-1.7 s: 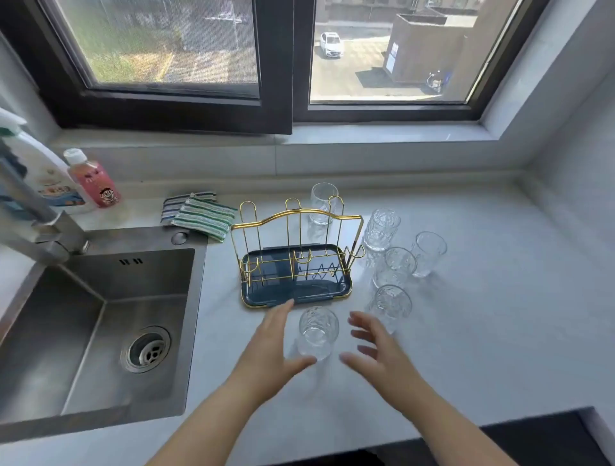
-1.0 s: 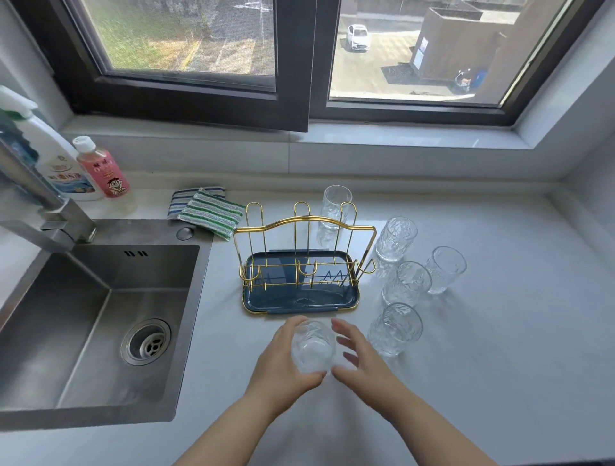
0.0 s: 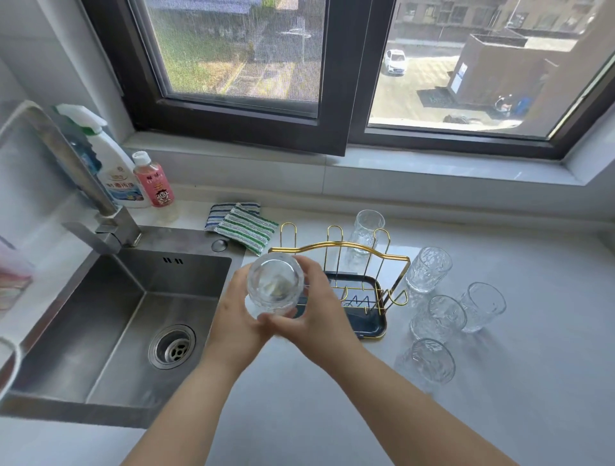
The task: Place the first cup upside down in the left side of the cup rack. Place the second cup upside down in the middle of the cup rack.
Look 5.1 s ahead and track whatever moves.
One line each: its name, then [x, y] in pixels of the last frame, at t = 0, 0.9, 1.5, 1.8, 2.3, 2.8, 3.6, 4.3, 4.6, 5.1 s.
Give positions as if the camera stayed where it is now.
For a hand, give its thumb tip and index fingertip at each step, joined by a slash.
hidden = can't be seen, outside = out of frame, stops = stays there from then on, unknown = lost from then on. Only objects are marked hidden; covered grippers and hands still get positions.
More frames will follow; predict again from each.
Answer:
clear patterned glass cup: [427, 365] [427, 365] [427, 365] [427, 365] [428, 363] [406, 355] [349, 285] [339, 294] [341, 297] [347, 292]
left hand: [301, 313]/[273, 267] [297, 318]/[283, 279] [305, 363]/[276, 343] [404, 392]/[392, 343] [436, 393]/[433, 343] [414, 393]/[394, 327] [347, 308]/[331, 255] [334, 311]/[320, 269] [340, 315]/[323, 263] [439, 375]/[424, 330]
right hand: [259, 320]/[283, 259] [268, 318]/[290, 273] [316, 365]/[323, 332] [412, 380]/[441, 356] [418, 385]/[441, 347] [424, 360]/[398, 336] [334, 309]/[353, 252] [330, 316]/[344, 265] [332, 318]/[351, 264] [439, 343]/[461, 312]

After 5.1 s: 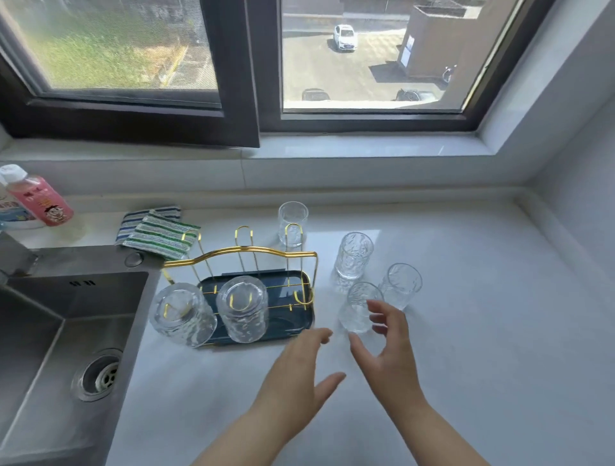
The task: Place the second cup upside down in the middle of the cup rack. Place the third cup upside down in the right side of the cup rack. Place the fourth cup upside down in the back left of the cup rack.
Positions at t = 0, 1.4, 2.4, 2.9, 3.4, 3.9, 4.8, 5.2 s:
clear patterned glass cup: [360, 306] [354, 315] [299, 297] [299, 295] [301, 300] stops
clear patterned glass cup: [400, 285] [400, 285] [400, 285] [400, 285] [400, 285] [400, 285] [410, 276] [403, 247]
left hand: [347, 370]/[333, 325] [385, 352]/[341, 297] [309, 317]/[290, 264] [306, 308]/[289, 261] [310, 314]/[295, 266] [397, 329]/[393, 285] [430, 291]/[409, 258] [406, 278]/[382, 222]
right hand: [348, 336]/[363, 303] [366, 349]/[342, 294] [286, 325]/[301, 261] [292, 323]/[306, 264] [297, 328]/[312, 268] [368, 320]/[383, 293] [423, 300]/[413, 271] [421, 240]/[402, 217]

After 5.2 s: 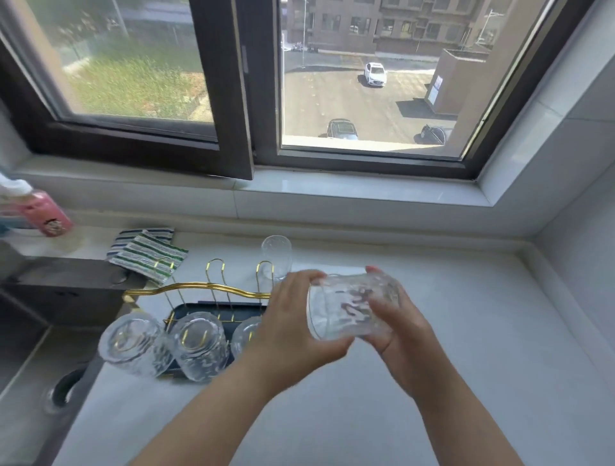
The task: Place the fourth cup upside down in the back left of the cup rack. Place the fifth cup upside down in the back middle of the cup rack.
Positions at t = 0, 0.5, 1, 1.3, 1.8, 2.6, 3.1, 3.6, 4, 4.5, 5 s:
clear patterned glass cup: [353, 306] [269, 240] [260, 266] [260, 271] [262, 279] stops
clear patterned glass cup: [331, 296] [331, 296] [331, 296] [331, 296] [331, 296] [338, 296] [340, 260] [210, 213] [210, 256] [213, 266] [218, 269]
left hand: [352, 340]/[334, 276] [270, 273]/[271, 226] [255, 294]/[262, 248] [258, 291]/[260, 253] [284, 277]/[287, 227] [325, 308]/[336, 277] [324, 276]/[338, 234] [216, 244]/[206, 173] [206, 279]/[205, 207] [209, 286]/[208, 211] [222, 269]/[231, 232]
right hand: [368, 302]/[362, 271] [259, 263]/[269, 215] [248, 292]/[258, 244] [249, 296]/[259, 247] [290, 290]/[304, 246] [320, 309]/[338, 279] [349, 268]/[338, 254] [199, 240]/[210, 184] [208, 279]/[202, 233] [212, 289]/[209, 239] [290, 238]/[295, 220]

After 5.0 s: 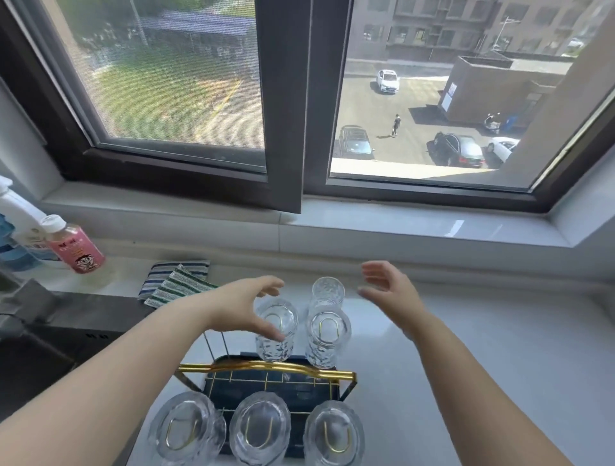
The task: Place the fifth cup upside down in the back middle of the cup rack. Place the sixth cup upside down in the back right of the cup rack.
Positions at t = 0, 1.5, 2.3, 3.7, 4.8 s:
clear patterned glass cup: [327, 293] [318, 262] [217, 277] [217, 324] [216, 330]
left hand: [286, 336]/[287, 282] [326, 279]/[309, 234] [226, 322]/[223, 252] [227, 354]/[223, 301] outside/[163, 406]
right hand: [355, 291]/[360, 269] [328, 281]/[333, 245] [201, 313]/[221, 245] [209, 351]/[225, 287] [164, 455]/[179, 391]

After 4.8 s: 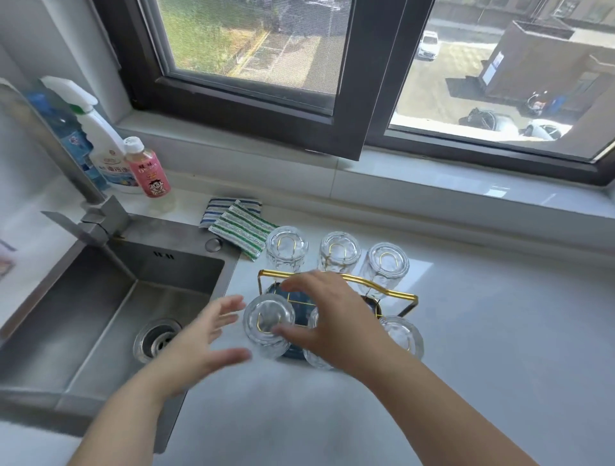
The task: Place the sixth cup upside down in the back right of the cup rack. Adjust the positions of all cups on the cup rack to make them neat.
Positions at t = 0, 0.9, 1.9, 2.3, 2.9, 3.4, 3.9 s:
clear patterned glass cup: [316, 344] hidden [328, 337] [329, 339] [334, 326] stops
left hand: [260, 349]/[250, 302] [283, 352]/[266, 303] [280, 360]/[263, 309] [296, 369]/[267, 283] [398, 372]/[396, 293] [404, 370]/[404, 310] [398, 369]/[400, 300]
right hand: [269, 328]/[276, 285] [258, 349]/[278, 277] [314, 350]/[329, 276] [313, 356]/[332, 276] [392, 384]/[404, 310] [386, 379]/[400, 327] [384, 377]/[399, 326]

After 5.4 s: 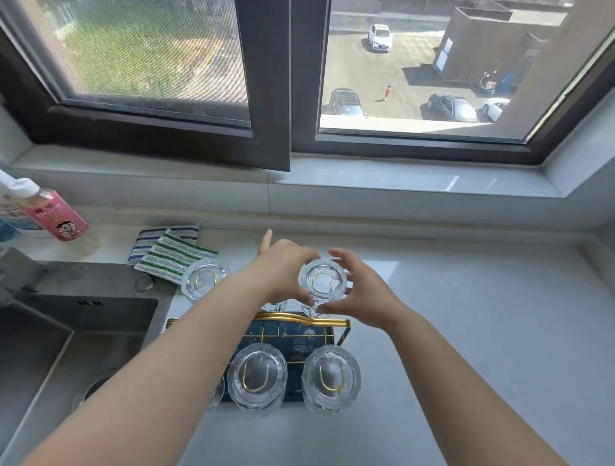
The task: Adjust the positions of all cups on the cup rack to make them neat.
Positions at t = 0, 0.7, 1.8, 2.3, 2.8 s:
clear patterned glass cup: [323, 283] [306, 285] stops
clear patterned glass cup: [268, 284] [268, 284] [264, 281] [263, 303] [263, 303]
left hand: [317, 301]/[320, 257] [282, 298]/[287, 232] [262, 303]/[262, 254] [210, 315]/[203, 260] [215, 308]/[208, 260]
right hand: [315, 314]/[327, 253] [320, 306]/[328, 240] [263, 304]/[265, 249] [206, 308]/[202, 251] [206, 308]/[208, 255]

